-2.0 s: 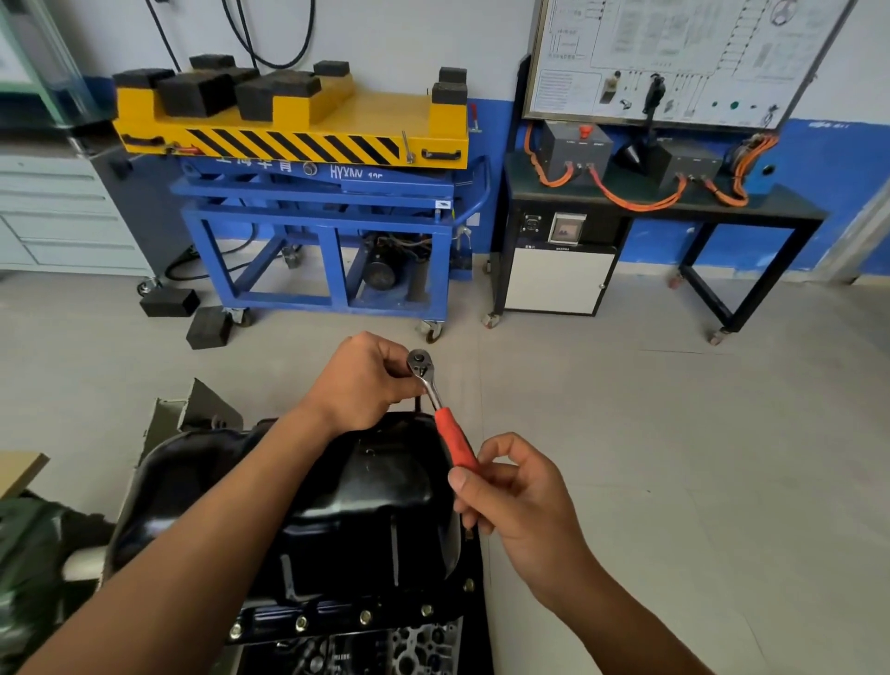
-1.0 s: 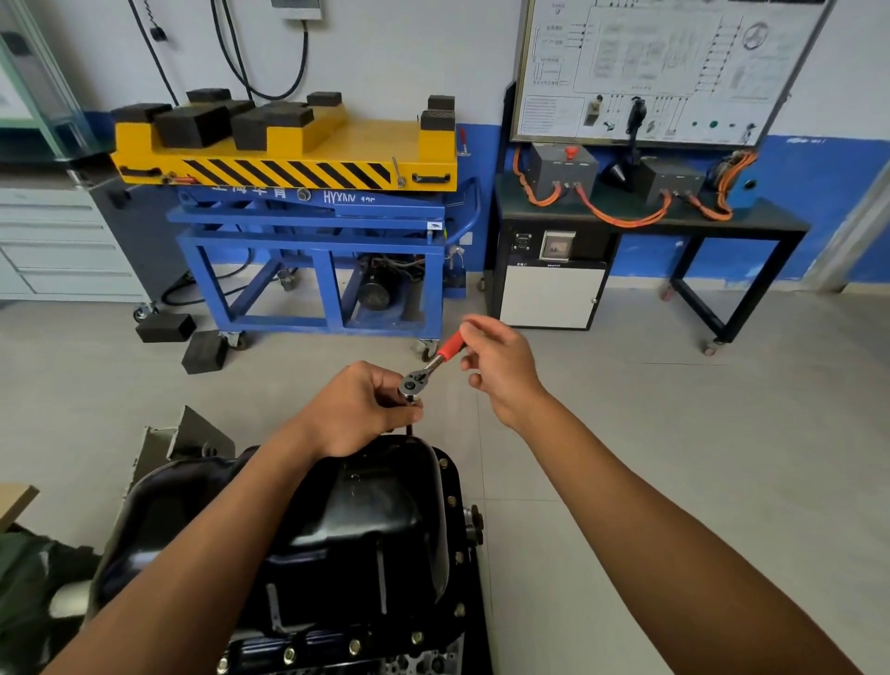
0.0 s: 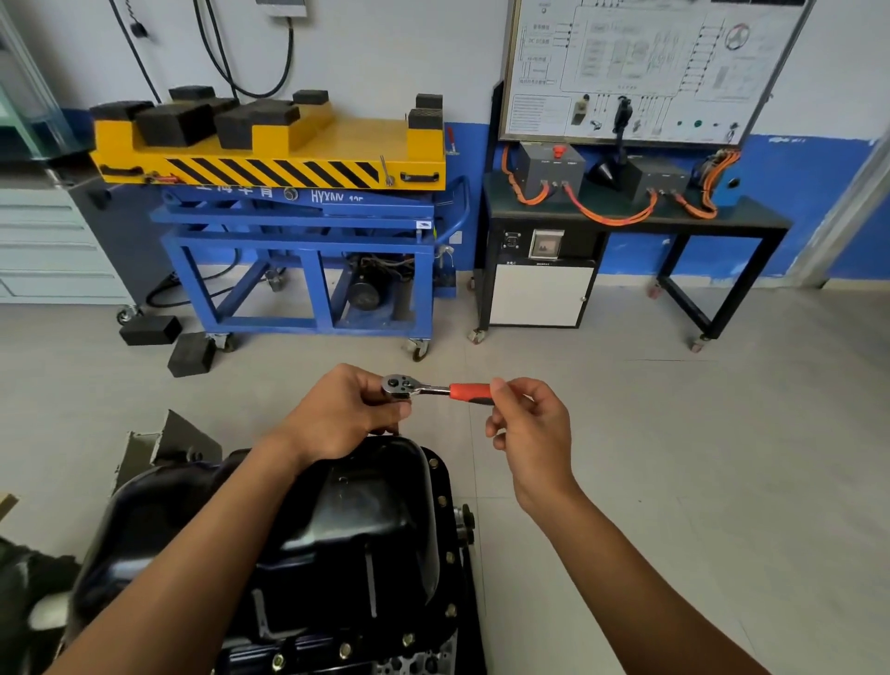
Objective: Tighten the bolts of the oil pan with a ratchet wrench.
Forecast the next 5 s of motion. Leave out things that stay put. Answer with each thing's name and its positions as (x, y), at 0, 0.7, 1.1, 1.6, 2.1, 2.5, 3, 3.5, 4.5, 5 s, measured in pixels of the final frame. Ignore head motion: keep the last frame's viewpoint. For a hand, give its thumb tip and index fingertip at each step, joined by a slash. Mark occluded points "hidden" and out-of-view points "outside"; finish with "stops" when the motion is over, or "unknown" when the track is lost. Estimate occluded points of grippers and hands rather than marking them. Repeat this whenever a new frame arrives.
ratchet wrench with red handle: (453, 391) (402, 447) (413, 446) (454, 391) (401, 348) (438, 363) (401, 443) (414, 439) (413, 350) (432, 408)
left hand: (405, 410)/(407, 416) (404, 419)/(406, 422) (398, 422)/(408, 421) (405, 416)/(405, 418) (408, 419)/(409, 421) (402, 406)/(396, 415) (396, 414)/(397, 418) (392, 420)/(401, 419) (406, 415)/(405, 417) (398, 400)/(391, 408)
right hand: (494, 380)/(497, 389) (398, 531)/(421, 508) (423, 520)/(443, 498) (495, 389)/(499, 386) (410, 308)/(401, 310) (478, 342)/(475, 346) (403, 501)/(433, 498) (423, 495)/(446, 486) (432, 309)/(425, 313) (463, 428)/(492, 430)

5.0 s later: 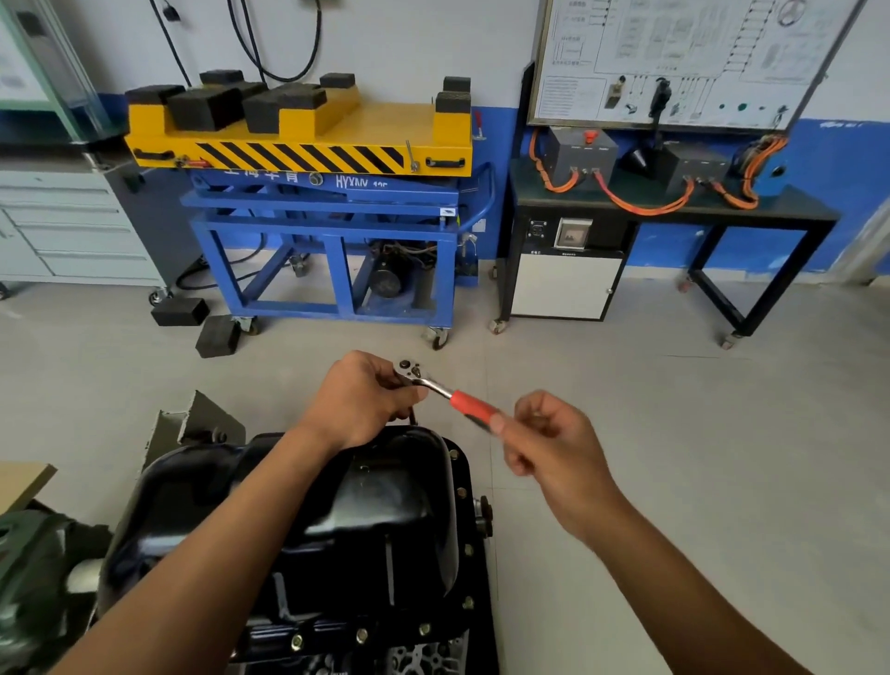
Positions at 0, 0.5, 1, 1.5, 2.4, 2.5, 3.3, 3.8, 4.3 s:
ratchet wrench with red handle: (456, 399) (435, 428) (466, 354) (451, 346) (470, 408) (479, 398) (444, 339) (431, 431) (461, 406)
right hand: (488, 422)/(518, 426) (446, 507)/(452, 461) (502, 334)/(491, 331) (484, 320)/(477, 318) (512, 452)/(518, 433) (527, 421)/(523, 406) (470, 313)/(463, 305) (435, 500)/(466, 496) (490, 432)/(512, 436)

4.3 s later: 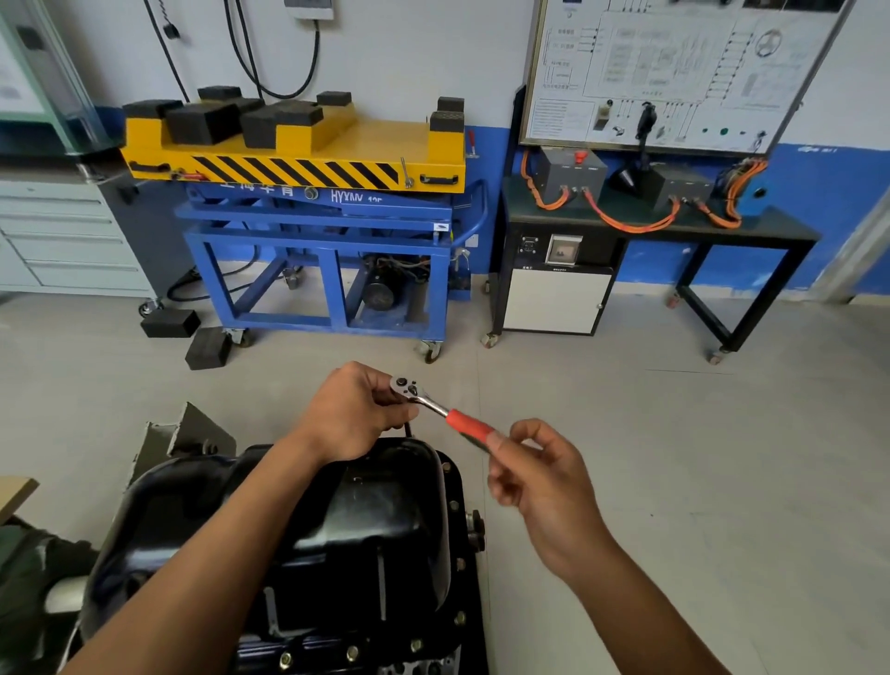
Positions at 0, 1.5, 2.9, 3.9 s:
ratchet wrench with red handle: (453, 418) (417, 444) (453, 363) (439, 430)
right hand: (482, 442)/(504, 447) (410, 509)/(446, 504) (491, 337)/(482, 342) (478, 491)/(461, 461)

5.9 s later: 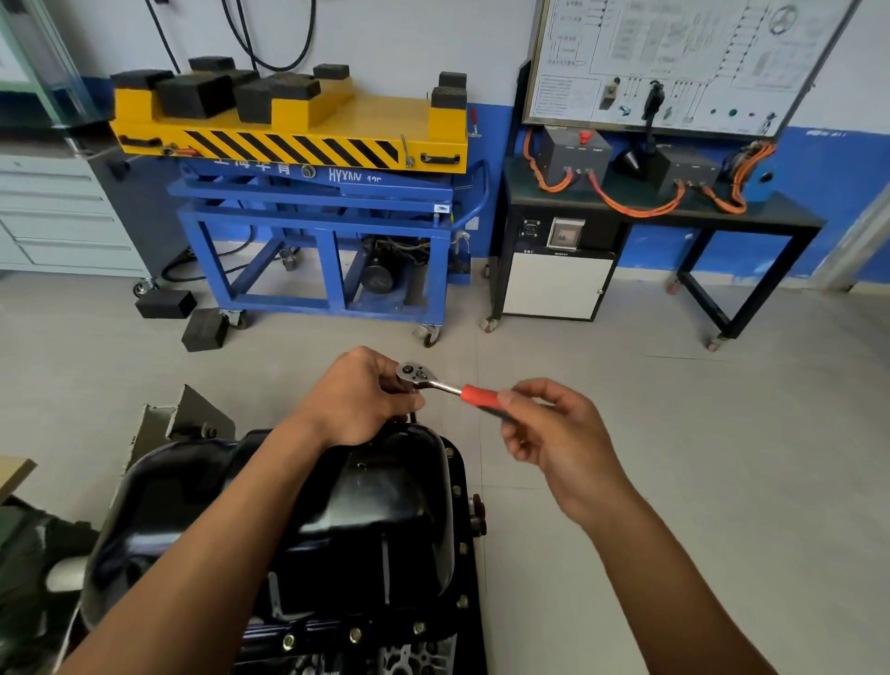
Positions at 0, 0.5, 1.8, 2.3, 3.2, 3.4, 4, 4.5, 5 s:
ratchet wrench with red handle: (467, 394) (434, 338) (443, 422) (449, 346) (444, 406) (398, 430) (464, 392) (432, 338) (461, 387)
right hand: (492, 396)/(504, 399) (439, 300)/(438, 299) (468, 457)/(472, 450) (470, 305)/(468, 311) (461, 427)/(482, 442) (401, 501)/(412, 493) (500, 401)/(511, 405) (446, 294)/(440, 298) (496, 393)/(513, 400)

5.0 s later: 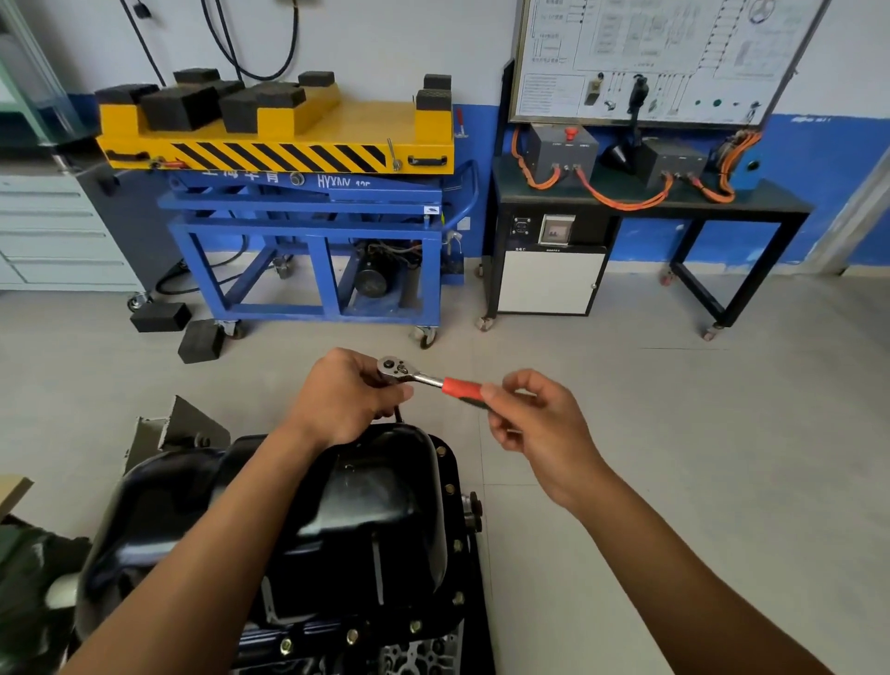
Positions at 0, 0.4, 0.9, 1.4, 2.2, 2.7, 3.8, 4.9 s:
ratchet wrench with red handle: (448, 385) (406, 432) (456, 404) (438, 344) (405, 434) (402, 431) (440, 347) (459, 357)
right hand: (482, 390)/(499, 396) (404, 502)/(437, 490) (497, 431)/(506, 425) (462, 307)/(458, 311) (412, 492)/(429, 492) (407, 485)/(414, 475) (474, 317)/(470, 316) (512, 332)/(507, 336)

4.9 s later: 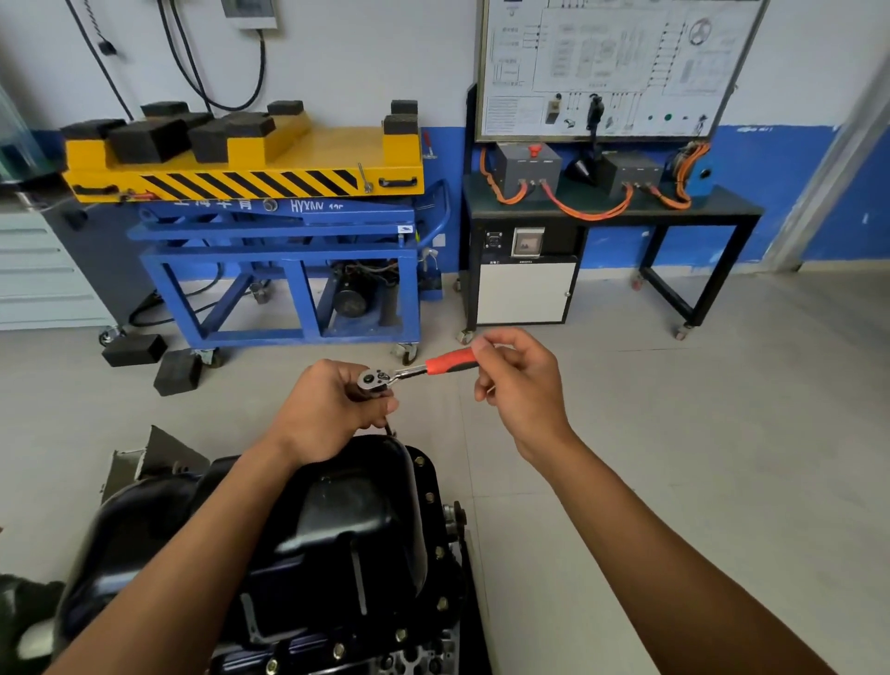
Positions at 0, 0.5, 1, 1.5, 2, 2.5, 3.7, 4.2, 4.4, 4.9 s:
ratchet wrench with red handle: (430, 367) (458, 397) (458, 411) (473, 434) (427, 465) (431, 458) (482, 425) (440, 363) (418, 354) (478, 442)
left hand: (391, 407)/(384, 409) (414, 420)/(414, 416) (410, 414)/(421, 408) (426, 411)/(441, 406) (402, 423)/(444, 383) (413, 427)/(438, 407) (434, 434)/(433, 432) stops
right hand: (477, 340)/(473, 344) (509, 376)/(500, 376) (509, 402)/(503, 405) (510, 445)/(516, 449) (410, 530)/(415, 477) (422, 513)/(417, 496) (419, 426)/(447, 406) (444, 382)/(435, 397) (440, 379)/(431, 395) (413, 409)/(456, 416)

